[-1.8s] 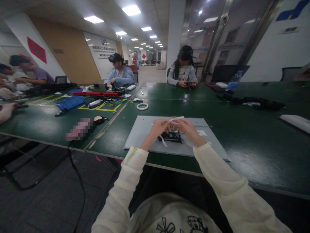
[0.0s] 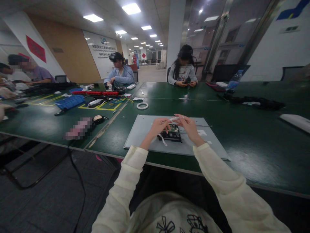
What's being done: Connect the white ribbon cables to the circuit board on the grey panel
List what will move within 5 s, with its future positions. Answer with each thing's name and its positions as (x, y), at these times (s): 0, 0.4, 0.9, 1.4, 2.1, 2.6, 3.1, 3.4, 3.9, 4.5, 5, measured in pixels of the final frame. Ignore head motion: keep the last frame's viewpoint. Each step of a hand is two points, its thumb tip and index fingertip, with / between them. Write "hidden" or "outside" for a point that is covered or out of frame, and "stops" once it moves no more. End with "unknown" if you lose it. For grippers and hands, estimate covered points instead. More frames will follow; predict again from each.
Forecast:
white ribbon strip: (173, 120) (175, 120) (176, 121) (175, 121) (176, 123) (181, 133) (180, 135) stops
left hand: (171, 121)/(172, 124) (172, 122)/(173, 125) (173, 123)/(174, 126) (170, 121)/(172, 126) (171, 123)/(170, 115) (175, 132)/(175, 122) (174, 135)/(175, 127) (173, 135)/(175, 128) (174, 137)/(176, 130) (176, 135)/(176, 129) (177, 136)/(178, 129)
right hand: (180, 116)/(175, 115) (182, 116)/(179, 112) (180, 117)/(180, 117) (180, 118)/(181, 125) (183, 121)/(185, 129) (186, 131)/(191, 138) (185, 133)/(191, 140) (185, 133)/(190, 141) (185, 133)/(190, 141) (187, 134)/(191, 140) (185, 135)/(192, 140)

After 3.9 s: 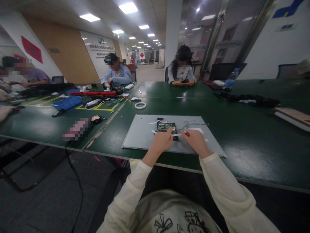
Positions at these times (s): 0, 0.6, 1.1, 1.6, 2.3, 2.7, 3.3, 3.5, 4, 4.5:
left hand: (171, 136)/(172, 128) (172, 134)/(173, 127) (174, 134)/(174, 128) (173, 135)/(175, 128) (169, 134)/(171, 127) (166, 133)/(169, 126) (160, 127)/(161, 122) stops
right hand: (182, 132)/(186, 139) (184, 132)/(188, 139) (181, 134)/(188, 139) (181, 135)/(188, 139) (184, 135)/(192, 138) (192, 134)/(195, 139) (186, 134)/(183, 133) (180, 139)/(178, 131) unknown

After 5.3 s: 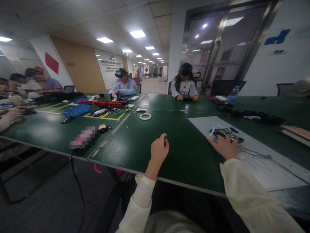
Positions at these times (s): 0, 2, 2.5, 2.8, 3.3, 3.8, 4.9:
grey flat panel: (235, 146) (265, 148) stops
green circuit board in black bracket: (227, 134) (260, 142) (237, 138) (223, 136) (201, 132) (173, 136) (176, 137)
white ribbon strip: hidden hidden hidden hidden (203, 135) (178, 144) (181, 145)
white ribbon strip: (213, 130) (242, 131) stops
left hand: (166, 141)/(167, 135) (167, 142)/(168, 137) (170, 143)/(171, 138) (170, 144)/(172, 141) (170, 144)/(171, 141) (167, 142)/(168, 139) (175, 133)/(176, 134)
right hand: (210, 138)/(217, 136) (288, 145)/(281, 143) unknown

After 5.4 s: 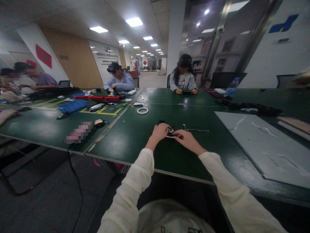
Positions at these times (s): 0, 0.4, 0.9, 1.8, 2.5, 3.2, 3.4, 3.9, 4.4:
green circuit board in black bracket: (170, 131) (170, 130) (171, 130) (169, 129) (170, 117) (188, 119) (187, 119) (185, 118) (184, 118)
white ribbon strip: (172, 137) (172, 136) (172, 137) (174, 138) (175, 134) (175, 123) (174, 122) (171, 122) (171, 122)
left hand: (167, 129)/(170, 128) (165, 129)/(170, 127) (166, 129)/(170, 128) (162, 123)/(163, 117) (153, 117)/(156, 117) (175, 129)/(174, 131) (173, 128)/(172, 130) (168, 121)/(169, 123) (172, 124)/(173, 126)
right hand: (175, 138)/(173, 135) (176, 138)/(175, 135) (176, 136)/(176, 138) (174, 123)/(174, 124) (167, 118)/(172, 120) (188, 117)/(188, 117) (187, 118)/(188, 117) (186, 117)/(187, 116) (184, 119)/(183, 120)

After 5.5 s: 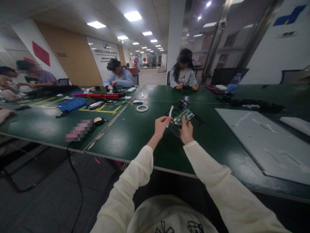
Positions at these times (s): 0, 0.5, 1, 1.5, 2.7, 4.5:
green circuit board in black bracket: (183, 115) (181, 115) (179, 116) (180, 115) (181, 115) (170, 120)
white ribbon strip: (170, 116) (167, 114) (163, 117) (164, 118) (168, 118) (161, 125)
left hand: (172, 118)/(173, 120) (167, 115)/(169, 118) (163, 114)/(166, 118) (163, 112)/(168, 120) (169, 116)/(169, 116) (163, 118)/(164, 119)
right hand: (184, 117)/(182, 117) (181, 118)/(179, 118) (177, 119)/(176, 119) (178, 118)/(174, 117) (182, 116)/(179, 116) (234, 120)/(234, 122)

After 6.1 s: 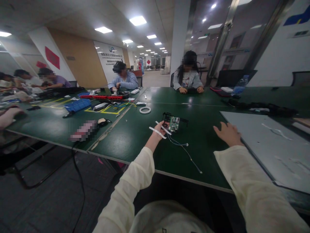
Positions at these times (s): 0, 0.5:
right hand: (214, 126)/(220, 123) (216, 130)/(223, 128)

